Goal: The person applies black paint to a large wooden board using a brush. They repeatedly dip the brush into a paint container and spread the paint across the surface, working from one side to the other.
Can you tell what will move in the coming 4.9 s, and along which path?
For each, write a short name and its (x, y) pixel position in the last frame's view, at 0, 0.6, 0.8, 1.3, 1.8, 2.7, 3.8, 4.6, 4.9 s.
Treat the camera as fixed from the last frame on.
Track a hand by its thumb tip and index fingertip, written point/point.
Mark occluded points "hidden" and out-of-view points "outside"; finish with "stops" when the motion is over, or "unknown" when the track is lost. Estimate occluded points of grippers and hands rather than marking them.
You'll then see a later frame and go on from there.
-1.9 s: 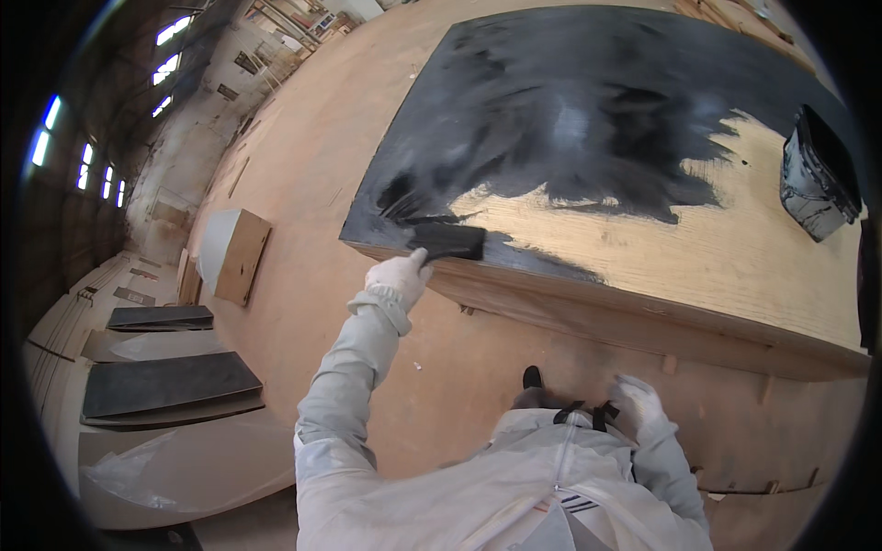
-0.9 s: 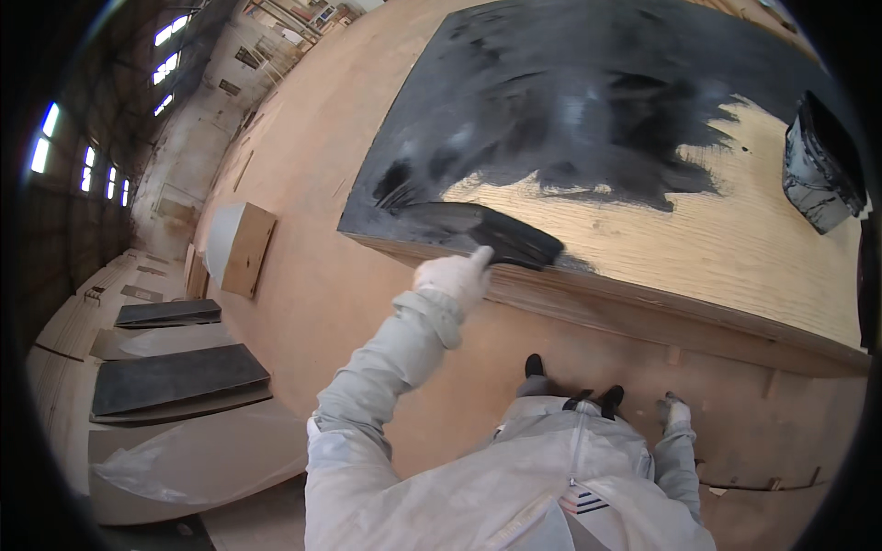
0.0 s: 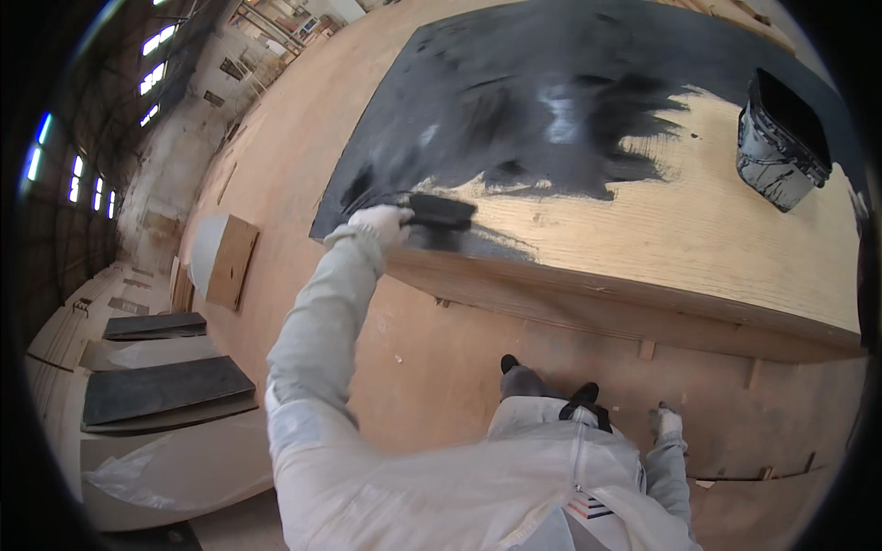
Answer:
wide black paint scraper: (440, 212) (429, 198) (445, 197) (418, 229) (420, 225) (482, 216) (483, 208) (527, 183) (489, 220)
left hand: (404, 222)/(403, 210) (394, 207)/(397, 196) (411, 209)/(413, 197) (380, 237)/(385, 221) (401, 247)/(398, 235) (449, 237)/(454, 222) (443, 223)/(450, 205) (489, 205)/(490, 188) (456, 237)/(450, 222)
right hand: (664, 401)/(660, 405) (636, 398)/(637, 394) (634, 385)/(633, 381) (641, 385)/(639, 386) (638, 367)/(635, 367) (643, 380)/(642, 380) (686, 374)/(687, 372) (710, 354)/(703, 363) (705, 364)/(701, 371)

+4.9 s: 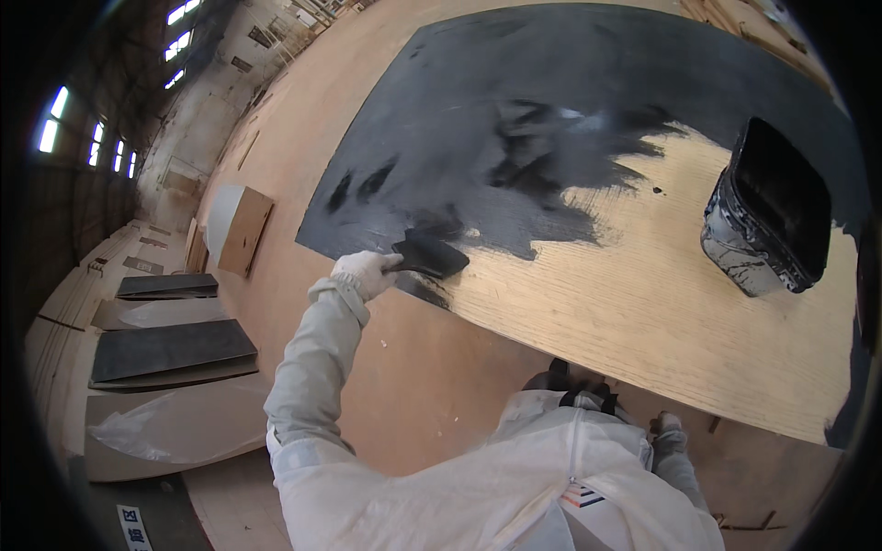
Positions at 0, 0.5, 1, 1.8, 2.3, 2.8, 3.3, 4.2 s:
wide black paint scraper: (429, 256) (416, 253) (407, 268) (420, 256) (410, 293) (428, 298) (485, 226) (502, 223)
left hand: (393, 272)/(394, 254) (381, 272)/(388, 256) (375, 286)/(382, 268) (386, 275)/(391, 260) (372, 314)/(376, 296) (393, 314)/(396, 297) (454, 244)/(453, 227) (459, 231)/(466, 214)
right hand: (660, 407)/(655, 413) (658, 398)/(654, 401) (653, 394)/(652, 402) (656, 393)/(651, 400) (654, 382)/(651, 389) (649, 401)/(649, 408) (648, 398)/(653, 394) (650, 421)/(647, 425)

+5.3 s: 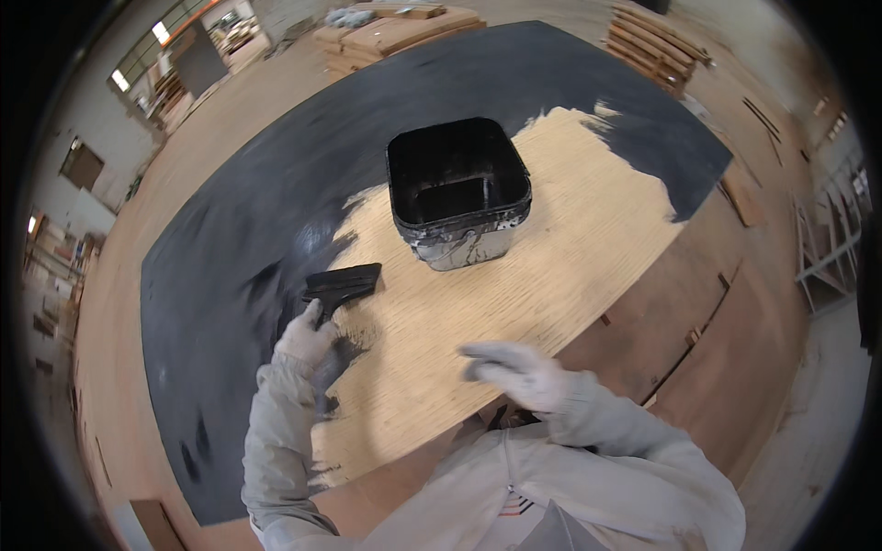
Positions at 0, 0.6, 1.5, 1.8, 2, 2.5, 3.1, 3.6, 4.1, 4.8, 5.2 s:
wide black paint scraper: (340, 285) (407, 367) (485, 143) (486, 154) (510, 165) (579, 139) (647, 104) (698, 115) (703, 118) (717, 105) (672, 75)
square paint-stained bucket: (459, 193) (459, 193) (465, 193) (492, 185) (522, 171) (588, 146) (640, 132) (673, 129) (674, 125) (680, 132) (680, 132)
left hand: (335, 322)/(318, 302) (473, 448)/(460, 437) (404, 212)/(411, 220) (442, 201)/(443, 211) (482, 184)/(473, 196) (569, 151)/(552, 167) (640, 131)/(620, 143) (695, 138)/(660, 151) (706, 142)/(681, 148) (606, 284)/(600, 271) (467, 404)/(456, 397)
right hand: (480, 374)/(464, 352) (454, 412)/(460, 417) (527, 147)/(503, 129) (538, 147)/(511, 145) (545, 145)/(524, 143) (593, 118)/(574, 117) (678, 106)/(660, 101) (725, 119)/(709, 109) (723, 121)/(716, 112) (737, 120)/(730, 109) (707, 99)/(700, 89)

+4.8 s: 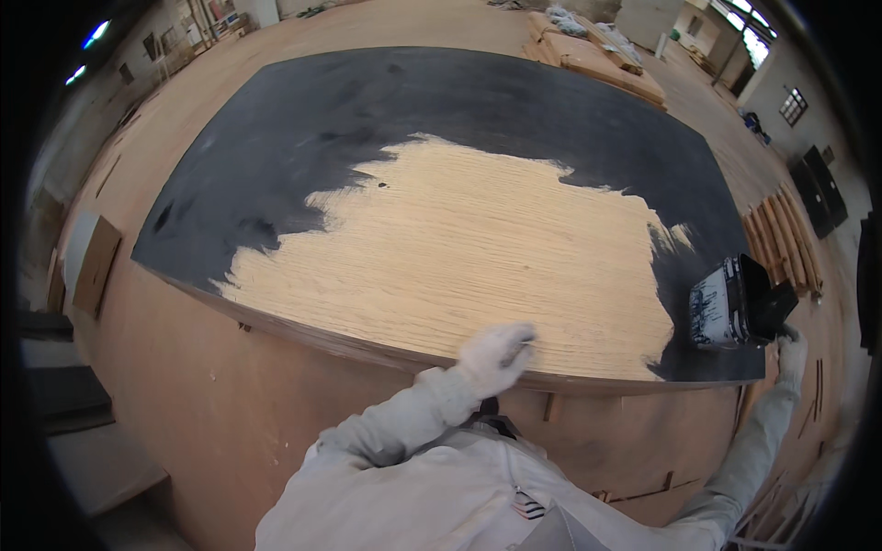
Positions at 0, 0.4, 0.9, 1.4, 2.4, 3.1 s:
wide black paint scraper: (776, 307) (750, 241) (532, 239) (412, 228) (266, 276) (532, 328)
left hand: (526, 349)/(531, 333) (343, 336)/(339, 321) (341, 341)/(334, 319) (336, 389)/(330, 372) (342, 435)/(342, 434) (376, 463)/(376, 463)
right hand: (783, 334)/(785, 320) (767, 284)/(768, 273) (566, 262)/(568, 250) (452, 228)/(445, 209) (287, 290)/(292, 282) (577, 355)/(565, 333)

